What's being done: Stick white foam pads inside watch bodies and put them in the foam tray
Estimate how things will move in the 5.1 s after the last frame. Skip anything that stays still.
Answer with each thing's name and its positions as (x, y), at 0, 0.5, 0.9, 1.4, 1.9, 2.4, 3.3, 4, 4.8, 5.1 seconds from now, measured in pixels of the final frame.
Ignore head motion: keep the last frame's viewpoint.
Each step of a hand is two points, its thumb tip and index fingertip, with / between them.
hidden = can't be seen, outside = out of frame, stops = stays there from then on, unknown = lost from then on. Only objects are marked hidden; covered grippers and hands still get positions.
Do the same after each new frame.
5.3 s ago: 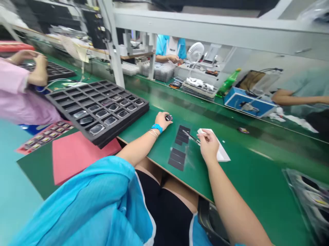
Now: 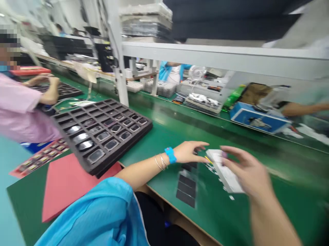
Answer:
left hand: (208, 163)/(208, 147) (205, 159)/(204, 156) (207, 163)/(202, 157) (204, 162)/(202, 149) (206, 165)/(202, 150) (206, 166)/(202, 151) (206, 162)/(203, 149) (206, 160)/(201, 148) (203, 158)/(200, 151) (203, 163)/(203, 157)

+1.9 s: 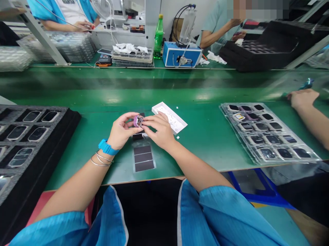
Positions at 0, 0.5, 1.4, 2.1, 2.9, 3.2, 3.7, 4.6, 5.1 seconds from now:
purple watch body with yellow-edged battery: (139, 122) (140, 122) (141, 123) (138, 122) (141, 124) (144, 128) (136, 127) (133, 128) (132, 128)
left hand: (145, 129)/(139, 115) (146, 130)/(139, 116) (143, 127)/(139, 114) (141, 125)/(137, 113) (141, 124)/(138, 117) (143, 128)/(145, 121) (140, 125)/(138, 121) (136, 125)/(134, 123) (135, 125)/(135, 122)
right hand: (142, 125)/(140, 127) (144, 125)/(142, 128) (146, 123)/(144, 123) (174, 109)/(168, 108) (147, 119)/(149, 116) (145, 121)/(144, 117) (144, 123)/(142, 120) (142, 133)/(141, 136) (143, 130)/(144, 131)

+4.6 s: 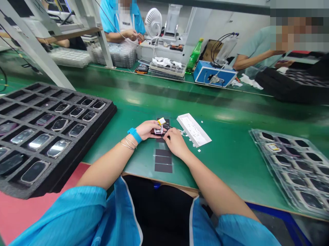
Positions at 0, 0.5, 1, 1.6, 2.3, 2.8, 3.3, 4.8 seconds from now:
purple watch body with yellow-edged battery: (159, 130) (159, 129) (159, 130) (162, 133) (163, 134) (163, 134) (166, 133) (155, 116)
left hand: (163, 128)/(161, 125) (162, 127)/(162, 125) (162, 128)/(162, 125) (165, 131)/(165, 128) (167, 133)/(168, 130) (167, 132)/(167, 129) (170, 134)/(170, 129) (157, 113)/(157, 110)
right hand: (164, 137)/(163, 139) (167, 135)/(167, 135) (165, 137)/(163, 139) (169, 132)/(171, 134) (166, 135)/(171, 132) (166, 132)/(169, 127) (170, 129)/(170, 130) (170, 129)/(174, 120)

